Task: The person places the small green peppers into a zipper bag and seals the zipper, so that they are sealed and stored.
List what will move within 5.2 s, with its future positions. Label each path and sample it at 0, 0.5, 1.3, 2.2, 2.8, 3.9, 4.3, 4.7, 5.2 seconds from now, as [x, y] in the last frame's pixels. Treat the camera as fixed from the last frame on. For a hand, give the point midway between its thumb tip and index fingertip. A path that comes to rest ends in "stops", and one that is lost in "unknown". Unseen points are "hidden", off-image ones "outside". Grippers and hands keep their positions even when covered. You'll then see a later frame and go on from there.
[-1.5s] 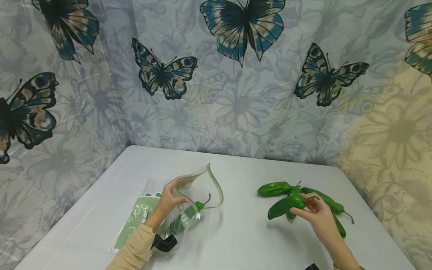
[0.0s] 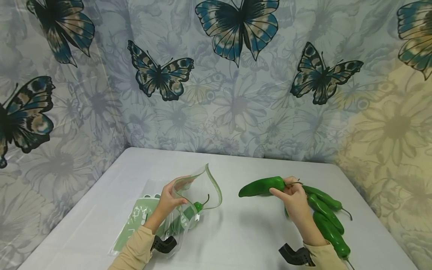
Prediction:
green pepper: [263, 186] [254, 185] [235, 181] [212, 190] [202, 188] [197, 197] [195, 198] [191, 202] [187, 203]
right hand: [283, 186] [273, 184] [254, 181] [231, 188] [219, 188] [212, 193] [211, 193] [211, 191] [206, 193]

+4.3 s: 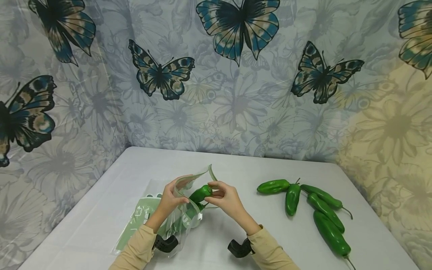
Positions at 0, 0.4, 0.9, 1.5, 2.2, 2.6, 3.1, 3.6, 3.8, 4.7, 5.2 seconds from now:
green pepper: [196, 197] [192, 201] [188, 202] stops
right hand: [212, 192] [212, 190] [207, 192] [204, 192] [231, 189] [256, 180] [270, 182] [292, 188] [299, 192] [314, 205] [321, 210]

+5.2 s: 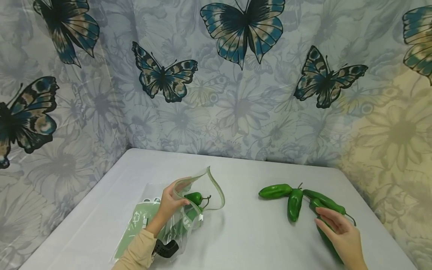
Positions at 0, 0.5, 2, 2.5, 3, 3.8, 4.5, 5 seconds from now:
green pepper: [330, 241] [330, 241] [331, 240] [325, 239] [319, 237] [314, 227] [309, 218] [302, 216]
right hand: [325, 216] [332, 227] [350, 252] unknown

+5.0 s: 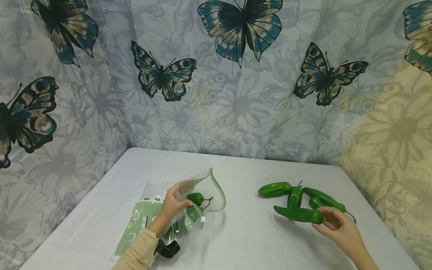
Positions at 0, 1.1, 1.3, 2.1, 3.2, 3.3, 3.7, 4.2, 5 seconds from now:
green pepper: [299, 214] [282, 203] [279, 201] [263, 197] [241, 191] [238, 191] [229, 191] [218, 192] [209, 195]
right hand: [323, 217] [310, 203] [307, 202] [287, 193] [264, 186] [262, 185] [251, 184] [241, 183] [228, 186]

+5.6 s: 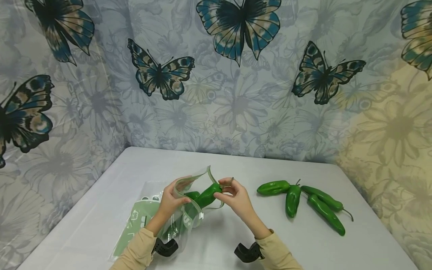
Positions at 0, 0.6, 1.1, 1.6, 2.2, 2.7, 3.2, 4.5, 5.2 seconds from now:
green pepper: [205, 198] [202, 202] [198, 203] [192, 210] [188, 215] stops
right hand: [222, 190] [219, 195] [216, 196] [213, 199] [206, 198] [208, 198] [223, 195] [297, 176] [301, 179]

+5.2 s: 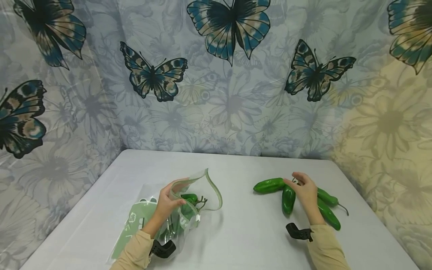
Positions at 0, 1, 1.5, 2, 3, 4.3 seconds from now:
green pepper: [288, 200] [288, 201] [287, 202] [287, 200] [281, 189] [269, 185]
right hand: [296, 176] [297, 185] [297, 190] [298, 186] [294, 176] [286, 174]

